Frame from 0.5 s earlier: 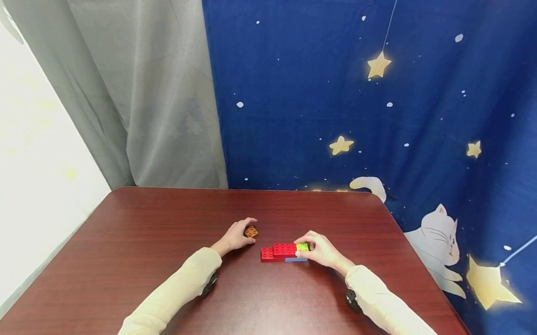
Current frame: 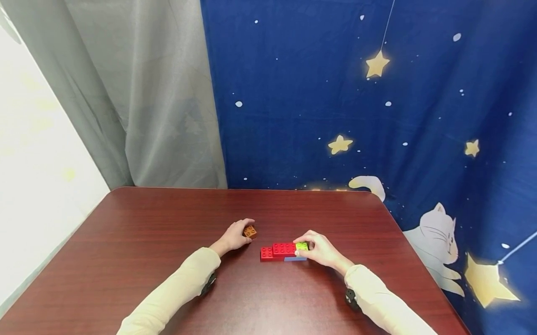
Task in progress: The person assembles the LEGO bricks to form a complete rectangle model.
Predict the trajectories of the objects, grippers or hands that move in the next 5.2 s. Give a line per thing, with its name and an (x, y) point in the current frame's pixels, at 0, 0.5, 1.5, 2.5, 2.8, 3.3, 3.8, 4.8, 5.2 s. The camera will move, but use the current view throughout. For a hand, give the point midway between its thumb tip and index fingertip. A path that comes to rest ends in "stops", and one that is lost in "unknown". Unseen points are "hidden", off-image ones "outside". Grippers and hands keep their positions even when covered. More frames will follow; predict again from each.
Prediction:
small orange LEGO brick: (250, 232) (249, 232) (257, 233) (266, 244) (268, 248) stops
left hand: (248, 232) (246, 232) (255, 235) (263, 247) stops

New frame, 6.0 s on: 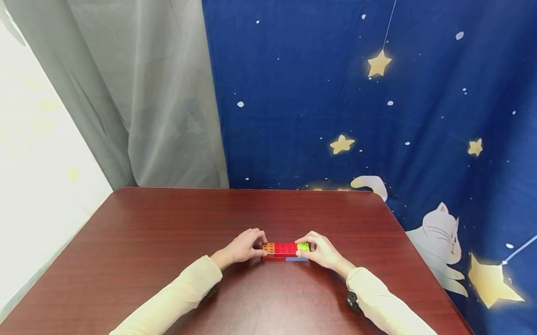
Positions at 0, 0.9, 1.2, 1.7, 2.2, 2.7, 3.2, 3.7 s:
small orange LEGO brick: (269, 249) (269, 250) (268, 250) (268, 250) (269, 247) (269, 243) (268, 240) (268, 237)

